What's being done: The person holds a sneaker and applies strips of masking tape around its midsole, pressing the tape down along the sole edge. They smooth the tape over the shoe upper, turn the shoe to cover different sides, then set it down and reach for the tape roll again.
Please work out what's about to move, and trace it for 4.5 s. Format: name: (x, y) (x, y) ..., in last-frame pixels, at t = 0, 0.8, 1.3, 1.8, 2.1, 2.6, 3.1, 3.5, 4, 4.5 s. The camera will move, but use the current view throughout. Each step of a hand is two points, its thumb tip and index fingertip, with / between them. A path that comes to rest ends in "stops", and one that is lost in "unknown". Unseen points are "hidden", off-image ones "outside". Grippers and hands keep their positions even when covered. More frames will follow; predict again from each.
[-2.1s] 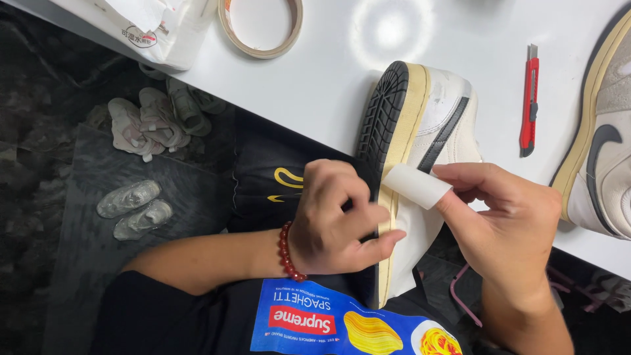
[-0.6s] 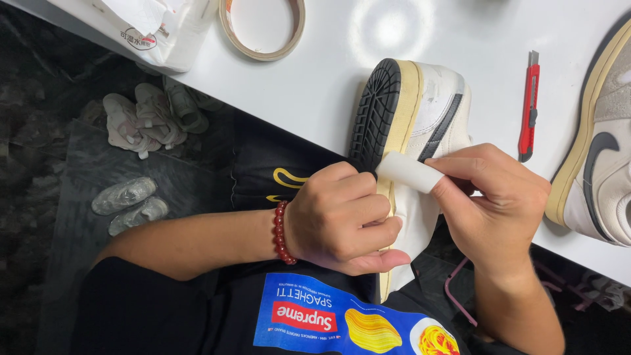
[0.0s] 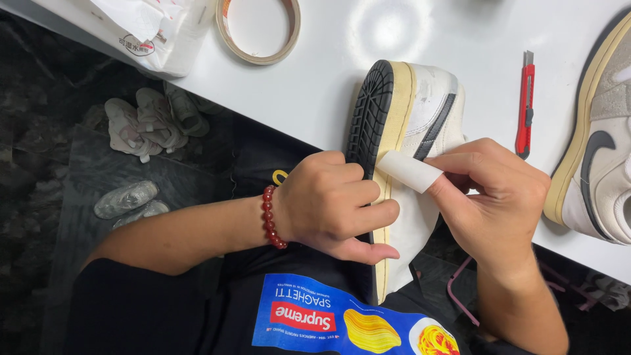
white sneaker with black sole, partly masked: (406, 176) (404, 178) (408, 171) (402, 165) (402, 158) (394, 155) (393, 151) stops
strip of white masking tape: (411, 205) (416, 208) (413, 201) (402, 185) (405, 182) (408, 175) (411, 165) (415, 165) (416, 159) (415, 154)
left hand: (396, 256)/(376, 215) (398, 248)/(376, 192) (402, 174)/(387, 170) (393, 140)/(379, 143) (402, 133)/(398, 134) (394, 131)/(391, 139) (408, 128)/(399, 130) (410, 122)/(401, 128) (411, 113)/(405, 120) (415, 101)/(408, 113)
right hand: (423, 165)/(432, 161) (434, 174)/(441, 171) (421, 195)/(489, 129) (407, 223)/(417, 196) (396, 219)/(396, 195) (411, 203)/(395, 190) (401, 199)/(399, 175) (402, 203)/(400, 183) (414, 189)/(395, 172) (399, 195)/(395, 171)

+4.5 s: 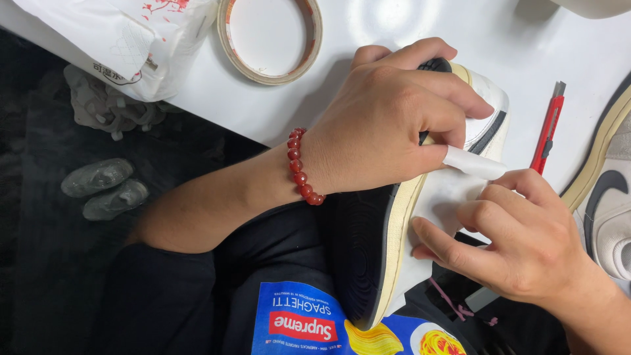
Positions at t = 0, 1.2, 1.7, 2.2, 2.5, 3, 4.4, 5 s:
left hand: (444, 143)/(435, 157) (472, 159)/(482, 126) (472, 158)/(482, 124) (465, 159)/(469, 147) (468, 158)/(462, 145) (473, 166)/(479, 143) (477, 154)/(474, 132) (501, 156)/(500, 139)
right hand: (415, 245)/(416, 224) (420, 253)/(415, 226) (444, 233)/(423, 224) (457, 225)/(418, 218) (470, 226)/(428, 209) (460, 234)/(426, 220) (475, 231)/(423, 213) (471, 239)/(421, 222)

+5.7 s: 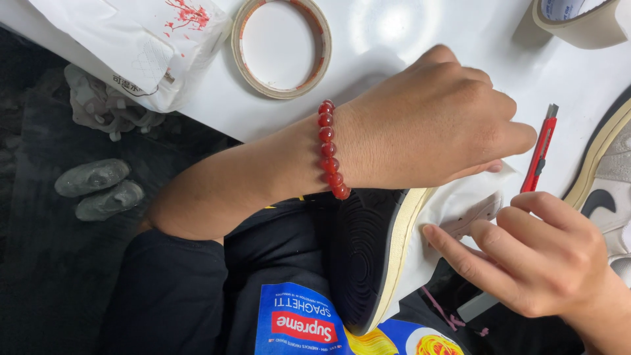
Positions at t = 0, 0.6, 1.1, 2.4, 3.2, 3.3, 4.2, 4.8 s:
white sneaker with black sole, partly masked: (414, 200) (412, 200) (417, 196) (418, 193) (434, 194) (429, 194) (426, 200) (432, 201)
left hand: (495, 171)/(487, 145) (471, 198)/(496, 143) (420, 231)/(504, 96) (418, 197)/(508, 75) (424, 165)/(491, 75) (415, 170)/(457, 135) (389, 215)/(378, 198) (395, 196)/(400, 180)
right hand: (468, 238)/(431, 220) (462, 213)/(527, 131) (470, 204)/(499, 154) (477, 171)/(489, 162) (475, 169)/(486, 161) (475, 168)/(485, 160) (481, 172)/(480, 166) (474, 173)/(479, 170)

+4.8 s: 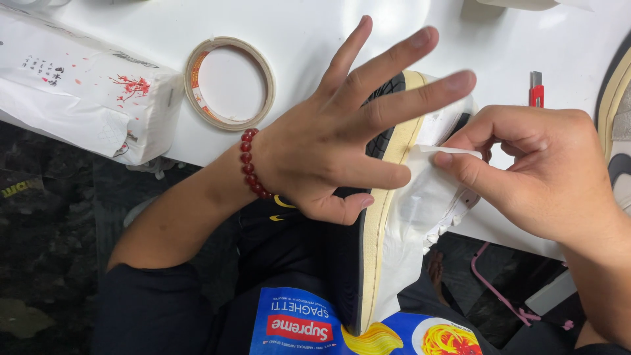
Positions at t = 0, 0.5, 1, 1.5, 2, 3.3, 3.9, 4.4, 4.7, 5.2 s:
white sneaker with black sole, partly masked: (399, 197) (399, 197) (400, 194) (408, 194) (408, 193) (401, 188) (404, 190) (409, 186) stops
strip of white masking tape: (414, 214) (413, 210) (410, 210) (417, 209) (418, 212) (413, 205) (415, 205) (420, 199) stops
left hand: (364, 198)/(362, 182) (375, 204)/(375, 163) (366, 211)/(383, 176) (350, 225)/(428, 147) (379, 229)/(392, 159) (358, 220)/(409, 146) (365, 224)/(390, 164) (338, 212)/(436, 144) (342, 209)/(421, 138) (355, 214)/(390, 143)
right hand: (447, 158)/(454, 154) (450, 144)/(459, 148) (450, 151)/(457, 154) (450, 151)/(456, 154) (455, 154)/(457, 154) (443, 142)/(457, 139) (445, 144)/(458, 142) (455, 133)/(461, 143) stops

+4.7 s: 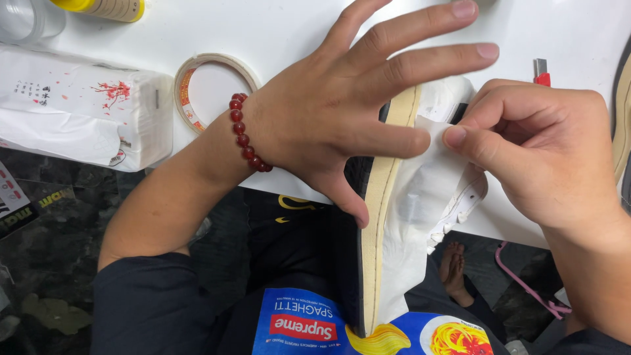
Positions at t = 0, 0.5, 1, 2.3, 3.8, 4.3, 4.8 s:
white sneaker with black sole, partly masked: (401, 192) (401, 192) (404, 199) (403, 207) (396, 212) (396, 210) (399, 205)
strip of white masking tape: (414, 205) (411, 205) (412, 212) (410, 223) (409, 228) (409, 226) (408, 221)
left hand: (335, 218)/(411, 144) (347, 223)/(380, 150) (367, 228)/(366, 182) (342, 326)/(362, 240) (400, 176)/(423, 87) (399, 173)/(425, 81) (408, 143)/(419, 83)
right hand: (455, 135)/(463, 148) (454, 135)/(461, 144) (454, 143)/(451, 145) (453, 149)/(458, 156) (426, 152)/(442, 145) (430, 149)/(446, 144) (426, 137)/(443, 132)

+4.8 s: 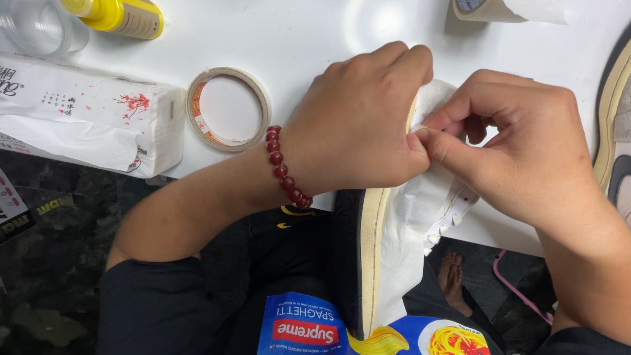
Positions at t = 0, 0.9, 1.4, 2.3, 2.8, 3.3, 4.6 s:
white sneaker with black sole, partly masked: (400, 199) (398, 200) (391, 198) (402, 199) (398, 200) (398, 213) (433, 341)
strip of white masking tape: (409, 215) (409, 216) (403, 214) (412, 211) (407, 210) (406, 227) outside
left hand: (408, 140)/(418, 84) (399, 119)/(427, 83) (400, 144)/(424, 83) (409, 136)/(431, 71) (403, 140)/(420, 75) (394, 104)/(404, 75) outside/(450, 290)
right hand: (425, 134)/(441, 130) (430, 137)/(441, 134) (426, 133)/(443, 130) (430, 122)/(450, 119) (457, 98)/(457, 90) (448, 182)/(476, 125) (461, 303)/(518, 216)

